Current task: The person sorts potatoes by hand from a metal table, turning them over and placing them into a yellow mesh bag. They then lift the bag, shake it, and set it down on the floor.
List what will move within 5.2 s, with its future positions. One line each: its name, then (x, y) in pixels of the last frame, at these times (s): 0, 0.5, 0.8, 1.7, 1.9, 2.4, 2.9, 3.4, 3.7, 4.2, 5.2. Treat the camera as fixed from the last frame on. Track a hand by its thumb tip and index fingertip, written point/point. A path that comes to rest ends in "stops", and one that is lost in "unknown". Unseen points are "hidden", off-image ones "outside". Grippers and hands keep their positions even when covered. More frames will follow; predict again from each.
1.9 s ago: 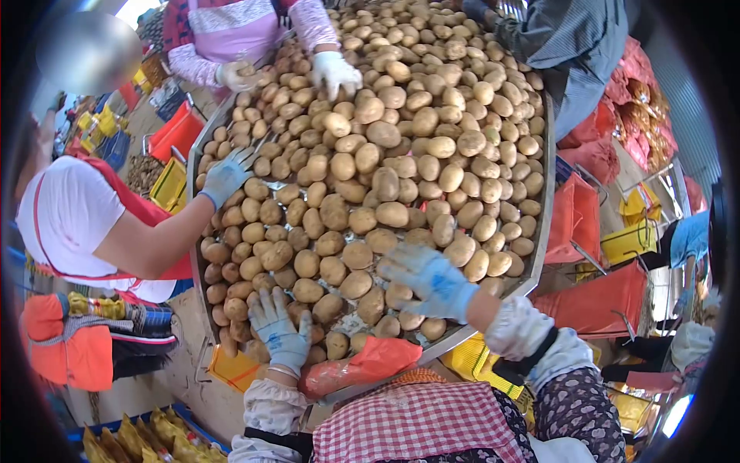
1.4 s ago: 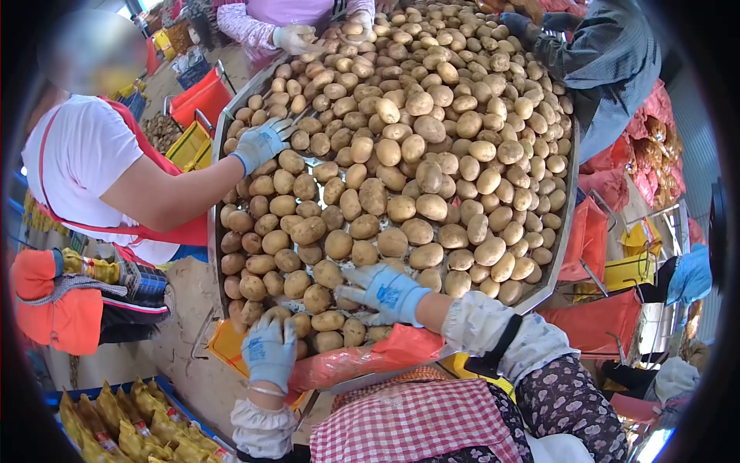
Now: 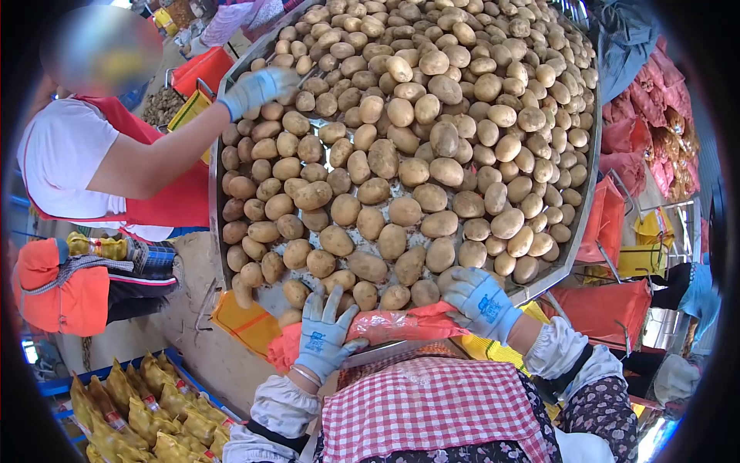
round tan potato: (405, 211) (405, 211) (405, 211) (403, 227) (416, 214) (463, 218) (413, 244) (460, 235) (446, 237) (476, 250) (483, 238)
left hand: (367, 344)/(353, 308) (338, 356)/(321, 327) (341, 354)/(330, 329) (334, 291)/(324, 270) (373, 235)/(365, 208) (326, 273)/(322, 240) (403, 251)/(385, 196) (342, 236)/(329, 198) (313, 287)/(295, 254) (346, 270)/(333, 229) (330, 240)/(317, 205)
right hand: (446, 315)/(447, 298) (438, 326)/(429, 312) (444, 329)/(436, 313) (404, 225)/(400, 203) (442, 183)/(398, 195) (447, 207)/(455, 188) (420, 205)/(402, 201) (451, 218)/(444, 207) (458, 225)/(436, 214) (496, 238)/(478, 226) (524, 216)/(483, 219)

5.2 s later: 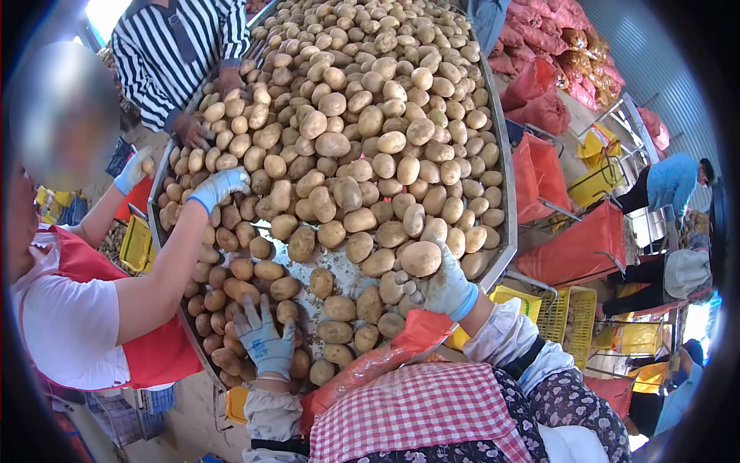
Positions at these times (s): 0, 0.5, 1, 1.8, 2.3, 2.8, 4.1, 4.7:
round tan potato: (421, 258) (355, 295) (374, 306) hidden hidden hidden hidden hidden
brown oval potato: hidden hidden hidden hidden hidden hidden (316, 312) (361, 277)
left hand: (287, 320)/(264, 296) (346, 301)/(364, 275) (350, 312)/(359, 313) (306, 348)/(276, 324) (236, 361)/(210, 348) (239, 369)/(222, 352) (280, 370)/(256, 350) (299, 331)/(287, 310)
right hand: (438, 232)/(400, 254) (411, 302)/(388, 265) (374, 312)/(362, 285) (485, 269)/(482, 246) (327, 348)/(309, 321) (321, 351)/(302, 328) (311, 314)/(301, 306) (364, 250)/(349, 281)

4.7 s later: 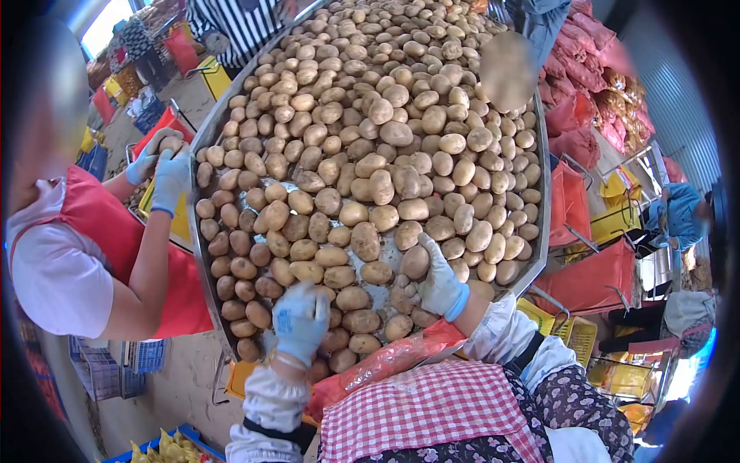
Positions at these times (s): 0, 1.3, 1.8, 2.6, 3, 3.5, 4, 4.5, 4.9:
brown oval potato: (415, 262) hidden hidden (401, 294) (428, 286) (431, 280) (442, 292) (461, 295) (483, 301)
small pale potato: hidden (338, 243) (389, 240) (383, 272) (430, 255) (430, 249) (449, 260) (461, 265) (481, 267)
small tan potato: hidden hidden (272, 284) (265, 296) (404, 270) (406, 262) (423, 266) (441, 272) hidden
tan oval potato: hidden hidden hidden hidden (314, 229) (314, 229) (345, 224) (344, 239) (481, 263)
small brown potato: hidden hidden hidden hidden hidden hidden hidden (350, 269) (479, 288)
left hand: (335, 308)/(325, 286) (270, 292)/(262, 270) (322, 347)/(305, 321) (279, 297)/(267, 287) (321, 297)/(298, 271) (338, 265)/(333, 250) (361, 254)/(374, 233) (354, 247)/(347, 228) (485, 282)/(480, 241)
right hand: (423, 236)/(402, 263) (345, 250)/(342, 236) (377, 255)/(378, 235) (385, 268)/(373, 271) (443, 245)/(399, 250) (447, 244)/(414, 238) (465, 254)/(432, 248) (478, 254)/(444, 252) (496, 259)/(466, 260)

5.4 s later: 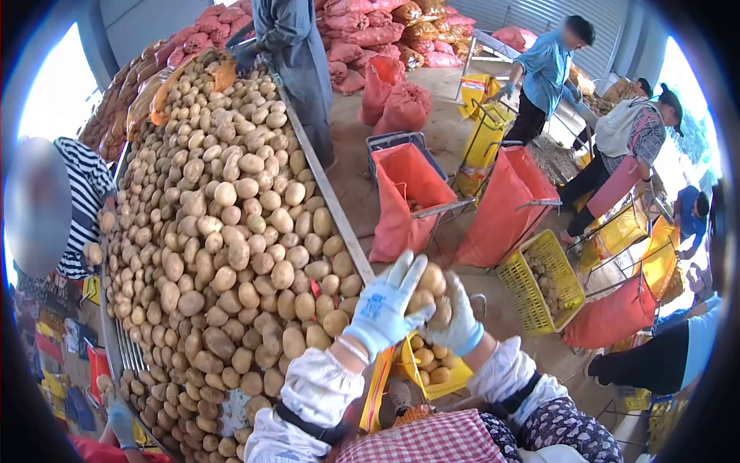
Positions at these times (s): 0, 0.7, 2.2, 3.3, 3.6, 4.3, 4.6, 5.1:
dirt-speckled oval potato: hidden hidden hidden hidden (246, 418) (230, 414) (228, 411) (221, 421)
left hand: (428, 307)/(417, 258) (262, 419)/(235, 405) outside outside (253, 462)/(240, 452) (198, 431)/(179, 425) (234, 459)/(204, 453) (215, 445)/(199, 436)
right hand: (451, 272)/(416, 273) (278, 320)/(269, 303) (265, 417)/(263, 409) (267, 456)/(246, 447) (273, 437)/(247, 415) (217, 401)/(215, 404) (215, 391)/(209, 406) (208, 409)/(210, 411)

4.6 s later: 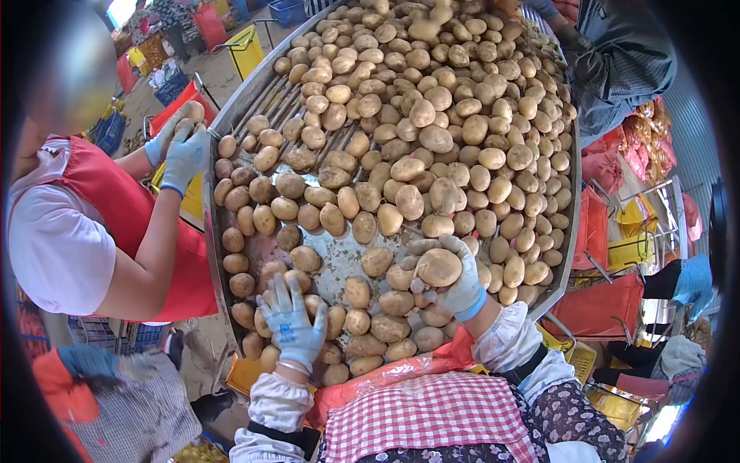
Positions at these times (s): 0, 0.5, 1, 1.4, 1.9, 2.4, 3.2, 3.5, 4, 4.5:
dirt-speckled oval potato: (438, 267) (420, 271) (435, 284) (429, 284) (437, 306) (427, 296) (550, 332) (555, 351) hidden hidden
dusty tan potato: hidden hidden hidden hidden (415, 279) (416, 264) (546, 304) (550, 329) hidden hidden
left hand: (322, 307)/(291, 276) (354, 286)/(339, 260) (344, 293)/(324, 265) (309, 271)/(297, 251) (339, 285)/(319, 258) (306, 219)/(284, 198) (380, 315)/(366, 283) (386, 317)/(377, 289) (372, 309)/(365, 281) (332, 308)/(314, 279)
right hand: (447, 239)/(413, 245) (433, 251)/(403, 249) (431, 276)/(420, 267) (430, 266)/(424, 264) (430, 276)/(404, 270) (415, 268)/(408, 252) (563, 305)/(543, 304) (565, 321)/(545, 322) (609, 221)/(596, 216) (456, 311)/(454, 294)

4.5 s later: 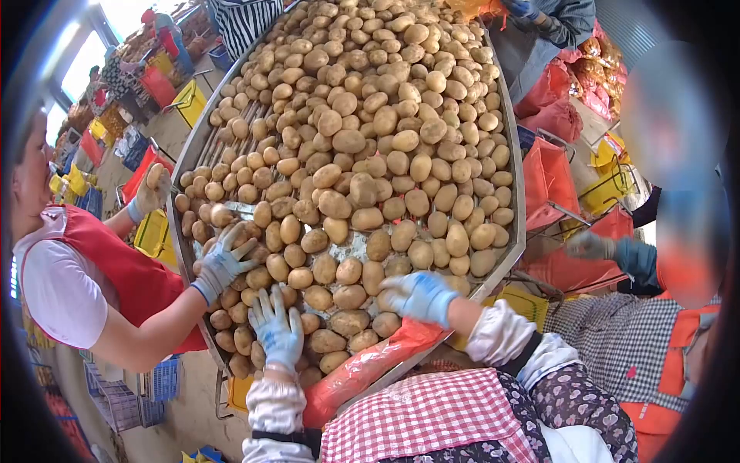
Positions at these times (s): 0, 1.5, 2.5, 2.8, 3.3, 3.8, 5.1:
large muddy potato: hidden (446, 289) (440, 307) (437, 317) (436, 295) (435, 295) (435, 301)
left hand: (290, 313)/(269, 291) (433, 276)/(450, 257) (431, 302)/(426, 294) (423, 308)/(415, 319) (431, 292)/(424, 273) (410, 273)/(428, 276) (451, 304)/(434, 278)
right hand: (391, 291)/(390, 276) (469, 285)/(447, 271) (464, 302)/(438, 288) (460, 299)/(427, 309) (443, 306)/(444, 274) (432, 319)/(444, 275) (425, 328)/(450, 288)

